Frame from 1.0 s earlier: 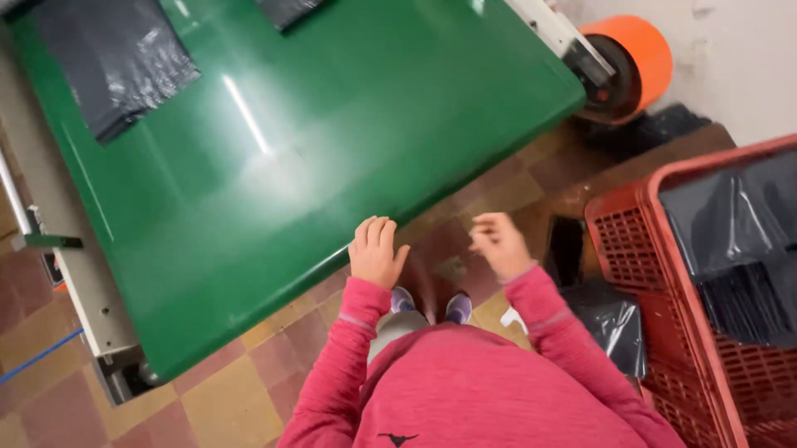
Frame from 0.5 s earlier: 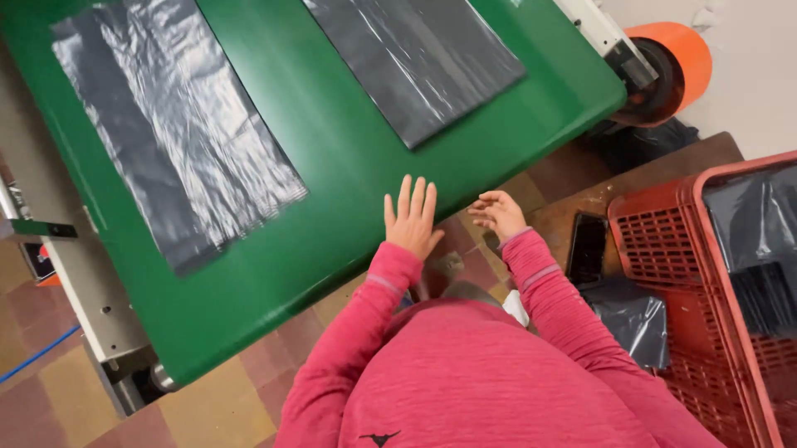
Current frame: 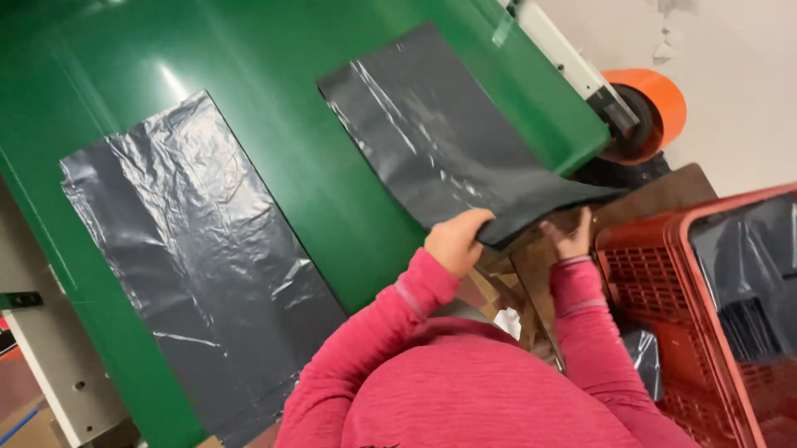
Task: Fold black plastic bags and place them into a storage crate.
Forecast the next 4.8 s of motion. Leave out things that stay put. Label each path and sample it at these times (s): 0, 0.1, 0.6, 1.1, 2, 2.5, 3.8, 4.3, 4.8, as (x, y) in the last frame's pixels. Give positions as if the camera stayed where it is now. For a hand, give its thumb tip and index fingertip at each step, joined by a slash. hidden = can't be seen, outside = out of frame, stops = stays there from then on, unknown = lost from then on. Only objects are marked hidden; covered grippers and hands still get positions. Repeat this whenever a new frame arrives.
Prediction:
black plastic bag: (442, 143) (451, 126) (426, 125) (450, 106) (469, 151) (468, 169) (307, 382) stops
black plastic bag: (205, 274) (205, 274) (205, 274) (205, 274) (205, 274) (205, 274) (205, 325) (188, 342) (225, 322)
left hand: (475, 235)/(488, 215) (453, 195)/(461, 173) (358, 110)/(350, 107) (469, 173)/(463, 134) (401, 191)/(378, 164) (444, 202)/(437, 216) (221, 363)/(218, 359) (220, 400)/(220, 384) (159, 307)/(154, 302)
right hand: (548, 223)/(572, 199) (550, 198)/(572, 179) (506, 167)/(520, 147) (485, 74)/(490, 32) (512, 185)/(498, 167) (447, 240)/(444, 226) (329, 336)/(314, 313) (322, 362)/(304, 361) (315, 256)/(321, 251)

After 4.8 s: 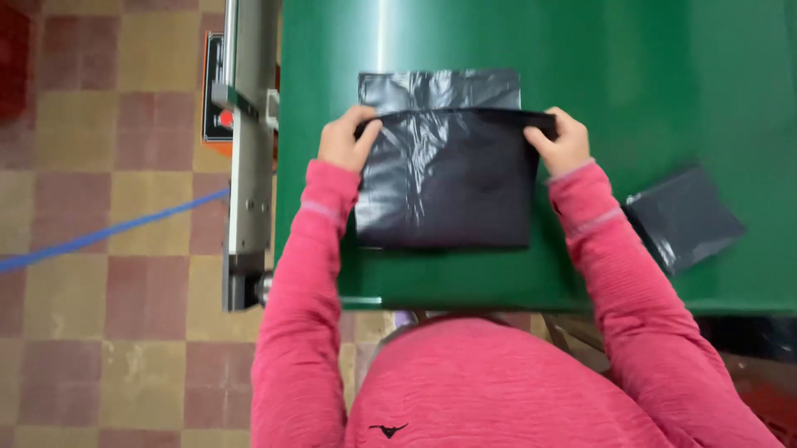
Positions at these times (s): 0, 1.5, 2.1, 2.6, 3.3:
black plastic bag: (445, 162) (494, 175) (526, 168) (645, 158) (776, 100)
left hand: (378, 127)/(373, 121) (423, 227)/(414, 228) (505, 148)/(484, 141) (604, 140)/(600, 136) (767, 86)/(755, 49)
right hand: (526, 133)/(533, 129) (473, 240)/(462, 211) (525, 197)/(521, 188) (639, 180)/(672, 173) outside

